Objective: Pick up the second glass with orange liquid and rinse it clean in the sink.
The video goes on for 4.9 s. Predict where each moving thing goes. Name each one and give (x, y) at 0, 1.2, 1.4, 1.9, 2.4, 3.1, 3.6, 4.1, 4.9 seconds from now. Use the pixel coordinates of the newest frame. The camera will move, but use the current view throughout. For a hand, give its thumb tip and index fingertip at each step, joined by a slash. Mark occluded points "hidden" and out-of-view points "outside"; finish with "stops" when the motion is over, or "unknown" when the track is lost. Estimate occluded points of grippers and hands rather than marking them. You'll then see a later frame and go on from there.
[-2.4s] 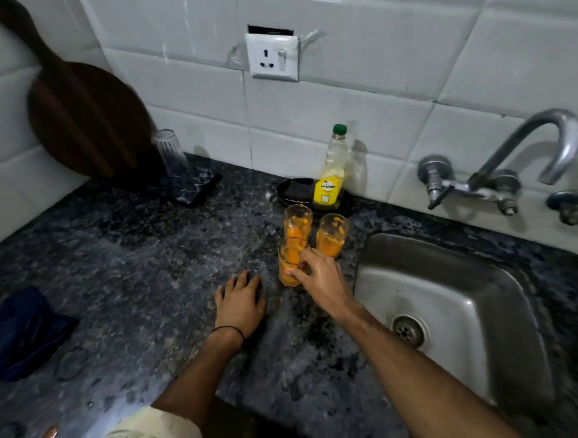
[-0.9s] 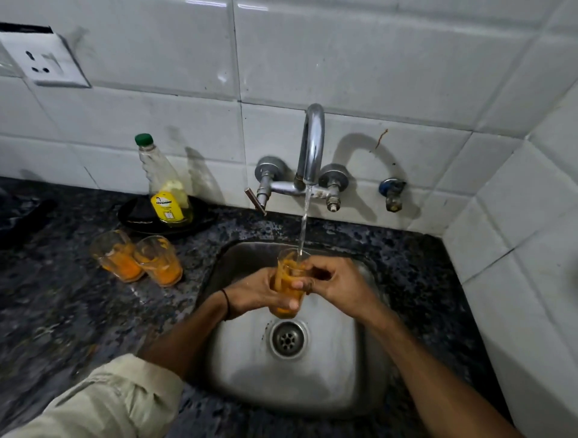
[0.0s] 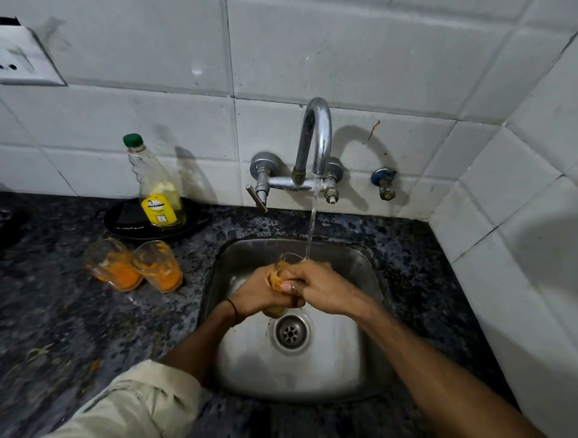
clear drinking glass: (282, 285) (268, 302) (273, 309) (284, 272) (300, 277) (290, 268) (277, 307) (286, 310) (290, 275)
left hand: (299, 305)/(301, 283) (274, 320)/(274, 300) (280, 329)/(278, 305) (297, 277)/(290, 267) (310, 284)/(303, 273) (306, 290)/(299, 268) (283, 325)/(277, 305) (300, 312)/(309, 298) (308, 288)/(302, 264)
right hand: (281, 287)/(279, 294) (266, 295)/(262, 299) (270, 295)/(266, 302) (278, 261)/(278, 273) (289, 275)/(291, 285) (305, 279)/(293, 282) (277, 295)/(265, 305) (270, 279)/(283, 299) (310, 288)/(290, 281)

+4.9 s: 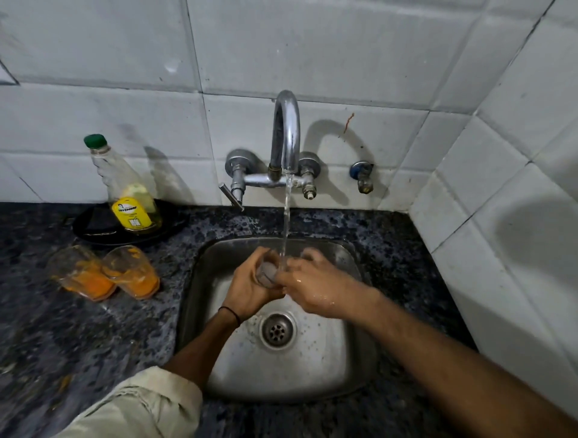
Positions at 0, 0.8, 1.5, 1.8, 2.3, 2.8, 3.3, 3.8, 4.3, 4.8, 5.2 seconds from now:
clear drinking glass: (269, 274) (276, 274) (270, 286) (245, 302) (261, 307) (268, 272) (268, 272) (266, 274) (277, 287) (272, 291) (275, 277)
left hand: (288, 286)/(281, 263) (291, 288)/(284, 265) (283, 305)/(281, 279) (251, 317)/(254, 290) (274, 312)/(279, 307) (280, 291)/(277, 267) (284, 284)/(277, 267) (278, 285)/(273, 266) (285, 293)/(284, 274) (285, 313)/(283, 283) (272, 279)/(277, 274)
right hand: (289, 286)/(269, 280) (306, 287)/(279, 282) (259, 274)/(261, 290) (259, 294)/(240, 302) (248, 267)/(256, 291) (281, 288)/(272, 280) (273, 290)/(269, 278) (261, 292)/(258, 284) (272, 305)/(267, 302) (285, 306)/(277, 297) (262, 282)/(260, 279)

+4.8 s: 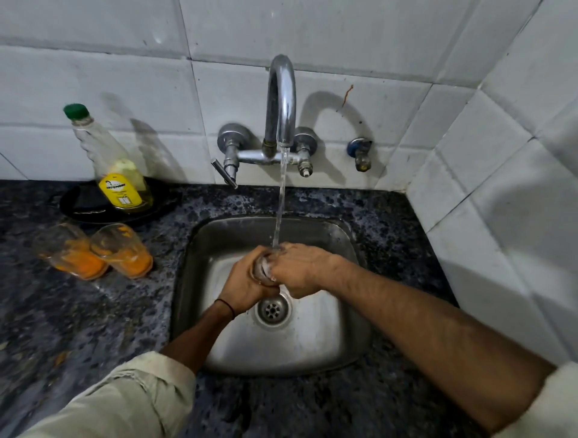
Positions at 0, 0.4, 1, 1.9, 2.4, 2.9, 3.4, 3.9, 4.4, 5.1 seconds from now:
clear drinking glass: (266, 269) (270, 255) (262, 250) (272, 266) (269, 251) (274, 263) (237, 303) (266, 259) (269, 248) (267, 249)
left hand: (280, 291)/(277, 262) (267, 257)/(271, 253) (269, 252)/(264, 246) (260, 240)/(269, 235) (282, 265)/(280, 249) (278, 278)/(278, 257) (257, 312)/(251, 287) (273, 286)/(278, 255) (273, 257)/(274, 249) (269, 250)/(272, 244)
right hand: (280, 284)/(271, 275) (257, 260)/(254, 257) (239, 251)/(249, 267) (256, 219)/(269, 249) (254, 246)/(260, 248) (268, 234)/(263, 255) (249, 273)/(245, 289) (291, 275)/(275, 273) (275, 271)/(259, 264) (261, 261)/(255, 264)

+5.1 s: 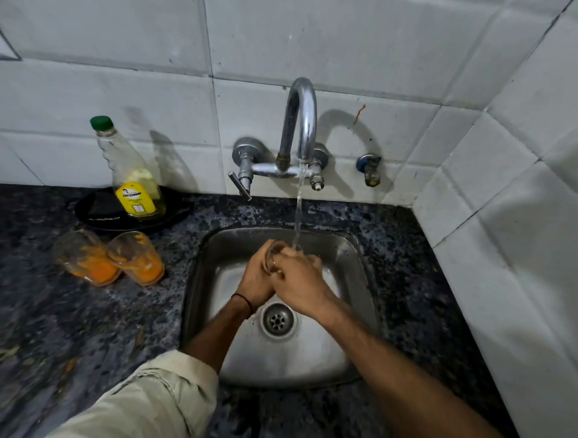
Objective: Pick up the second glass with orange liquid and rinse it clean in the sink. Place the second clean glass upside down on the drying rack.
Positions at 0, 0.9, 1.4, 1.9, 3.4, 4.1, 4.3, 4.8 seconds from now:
clear drinking glass: (279, 260) (288, 247) (278, 241) (282, 243) outside outside outside outside
left hand: (280, 261)/(283, 256) (252, 189)/(246, 198) (272, 216)/(279, 229) (301, 248)/(283, 219) outside outside outside outside
right hand: (275, 272)/(268, 275) (271, 221)/(294, 248) (300, 213)/(290, 234) (289, 261)/(278, 262) outside outside outside outside

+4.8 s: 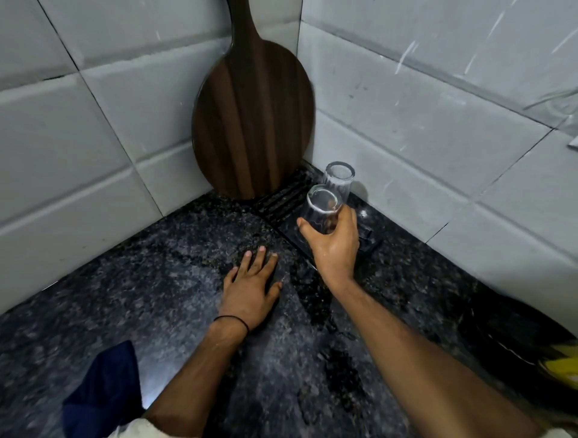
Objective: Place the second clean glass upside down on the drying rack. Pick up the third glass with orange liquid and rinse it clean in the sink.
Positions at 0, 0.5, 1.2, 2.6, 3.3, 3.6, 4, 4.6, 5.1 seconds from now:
clear drinking glass: (321, 210) (308, 208) (304, 212) (304, 212) hidden hidden hidden hidden hidden
left hand: (280, 278)/(275, 248) (280, 279)/(275, 248) (280, 280)/(274, 252) outside outside outside outside outside outside
right hand: (300, 217)/(324, 208) (289, 221)/(313, 203) (322, 241)/(339, 228) outside outside outside outside outside outside

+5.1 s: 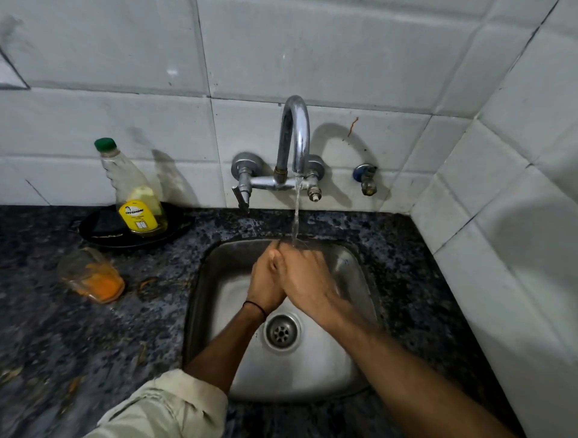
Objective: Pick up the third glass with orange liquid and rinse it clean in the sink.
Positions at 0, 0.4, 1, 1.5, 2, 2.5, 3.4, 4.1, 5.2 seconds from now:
clear drinking glass: (284, 264) (284, 262) (280, 267) (278, 265) (262, 306) (272, 297) (292, 266) (286, 278) (273, 310)
left hand: (288, 262)/(290, 256) (298, 262)/(296, 254) (299, 290)/(294, 261) (294, 271)/(292, 255) (267, 323)/(264, 302) (290, 303)/(295, 291) (279, 256)/(287, 258) (290, 268)/(284, 260) (290, 326)/(283, 307)
right hand: (276, 249)/(277, 254) (268, 263)/(282, 279) (286, 281)/(289, 277) (272, 283)/(273, 277) (270, 290)/(253, 301) (256, 262)/(272, 288) (270, 248)/(276, 259) (275, 239)/(280, 267) (271, 277)/(272, 290)

